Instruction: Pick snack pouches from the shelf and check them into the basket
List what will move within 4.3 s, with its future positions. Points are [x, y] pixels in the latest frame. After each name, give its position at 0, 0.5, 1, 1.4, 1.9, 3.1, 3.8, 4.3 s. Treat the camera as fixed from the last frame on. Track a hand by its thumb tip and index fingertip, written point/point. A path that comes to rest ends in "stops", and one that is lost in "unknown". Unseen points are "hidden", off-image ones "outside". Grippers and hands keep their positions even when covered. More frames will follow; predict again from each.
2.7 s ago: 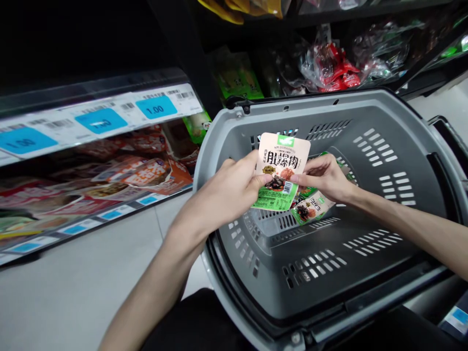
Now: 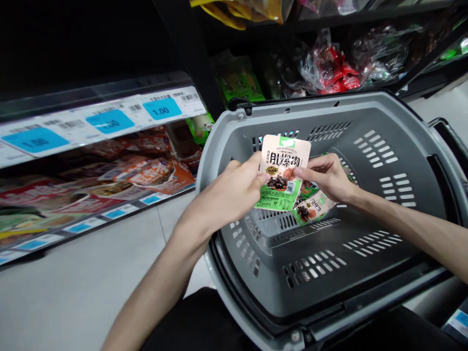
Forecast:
beige and green snack pouch: [282, 173] [282, 173] [281, 173] [284, 172] [286, 170] [284, 165] stops
left hand: [263, 175]/[265, 175] [261, 175]/[263, 174] [260, 174]/[263, 172] [264, 169]/[268, 161] [298, 193]/[289, 167] [275, 159]/[273, 163] [267, 157]/[267, 165] [272, 167]/[270, 166]
right hand: [294, 175]/[295, 179] [293, 174]/[293, 179] [291, 180]/[294, 182] [295, 171]/[297, 178] [296, 175]/[291, 171] [299, 167]/[300, 168] stops

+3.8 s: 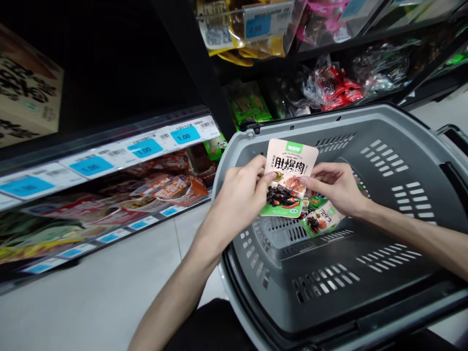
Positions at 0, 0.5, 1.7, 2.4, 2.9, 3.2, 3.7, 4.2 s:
beige and green snack pouch: [287, 178] [290, 178] [291, 175] [294, 171] [290, 168] [284, 172] [298, 158] hidden
left hand: [273, 172]/[274, 179] [278, 181]/[277, 181] [278, 182]/[279, 176] [279, 177]/[277, 168] [302, 192]/[295, 171] [280, 174]/[280, 157] [293, 175]/[304, 175] [289, 178]/[303, 175]
right hand: [300, 185]/[306, 183] [301, 181]/[306, 181] [302, 180]/[308, 181] [305, 176]/[309, 178] [307, 178]/[300, 177] [302, 177]/[310, 167] [314, 159]/[301, 159] unknown

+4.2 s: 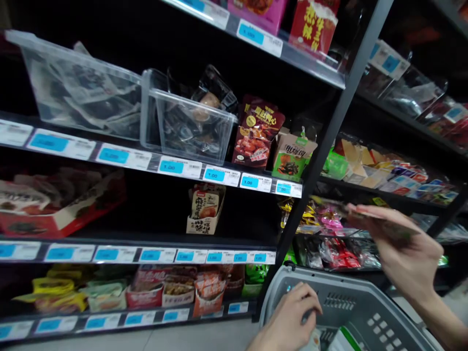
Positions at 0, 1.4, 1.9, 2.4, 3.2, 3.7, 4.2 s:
beige and green snack pouch: hidden hidden hidden hidden [296, 299] [293, 288] [294, 288]
beige and green snack pouch: outside outside outside [330, 347] [317, 290] [321, 289] [321, 290]
left hand: [313, 317]/[322, 318] [304, 316]/[310, 325] [302, 315]/[308, 325] [304, 315]/[308, 324] [304, 298]/[298, 279] [295, 283]/[290, 274] [296, 283]/[291, 275]
right hand: [359, 223]/[359, 214] [337, 336]/[344, 342] unknown

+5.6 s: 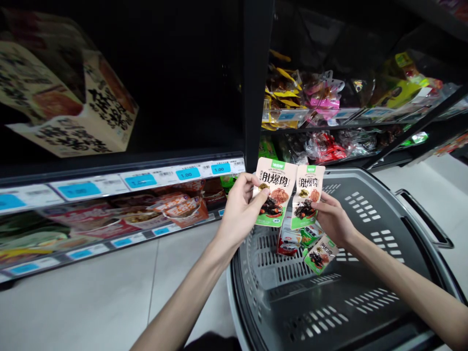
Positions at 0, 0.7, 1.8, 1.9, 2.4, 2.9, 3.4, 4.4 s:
beige and green snack pouch: [274, 192] [255, 194] [268, 197] [268, 198] [269, 200] [274, 209] [291, 195] [302, 200]
beige and green snack pouch: [307, 196] [306, 203] [305, 202] [305, 202] [306, 196] [288, 202] [290, 185] hidden
left hand: [270, 189]/[259, 189] [257, 191]/[267, 179] [260, 178]/[263, 173] [261, 179]/[264, 173] [266, 185]/[260, 175] [284, 196]/[289, 190] [284, 205]/[290, 172] [265, 207]/[281, 172]
right hand: [310, 204]/[304, 192] [313, 207]/[305, 196] [314, 206]/[307, 198] [314, 206]/[307, 197] [310, 207]/[308, 192] [288, 240]/[286, 214] [294, 223]/[296, 204] [293, 212]/[292, 191]

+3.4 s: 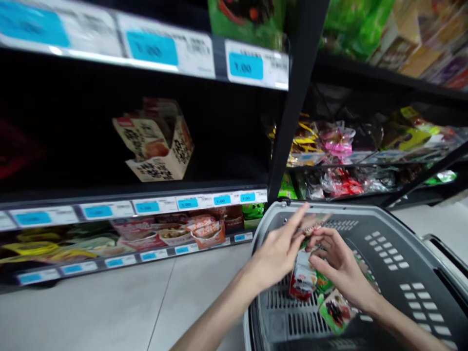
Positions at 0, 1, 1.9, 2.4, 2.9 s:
beige and green snack pouch: [307, 228] [318, 234] hidden outside hidden
beige and green snack pouch: [312, 224] [323, 232] hidden outside hidden
left hand: [301, 236]/[307, 207] [283, 237]/[300, 207] [294, 237]/[297, 210] [294, 242]/[301, 226] [294, 242]/[301, 227]
right hand: [310, 256]/[312, 237] [310, 245]/[309, 225] unknown

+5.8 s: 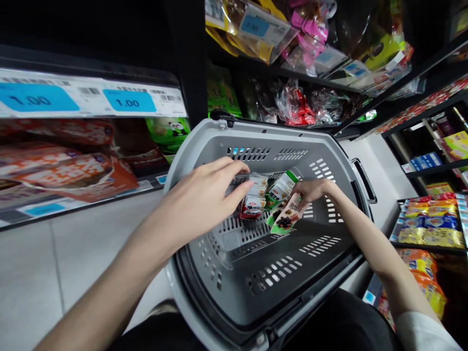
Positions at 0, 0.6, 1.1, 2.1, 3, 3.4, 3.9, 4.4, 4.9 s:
beige and green snack pouch: hidden [248, 180] [239, 172] [234, 158] [235, 158] [219, 166] [149, 150] [155, 148] [159, 150]
beige and green snack pouch: hidden [255, 198] [261, 178] [275, 174] [280, 175] [280, 178] [276, 183] [276, 179] [276, 178]
left hand: [250, 182]/[250, 174] [257, 197]/[257, 166] [245, 172]/[244, 151] [231, 153]/[234, 130] [231, 154]/[232, 129] [206, 143]/[190, 130] [127, 101]/[205, 110] [124, 94]/[206, 103] [131, 100]/[205, 106]

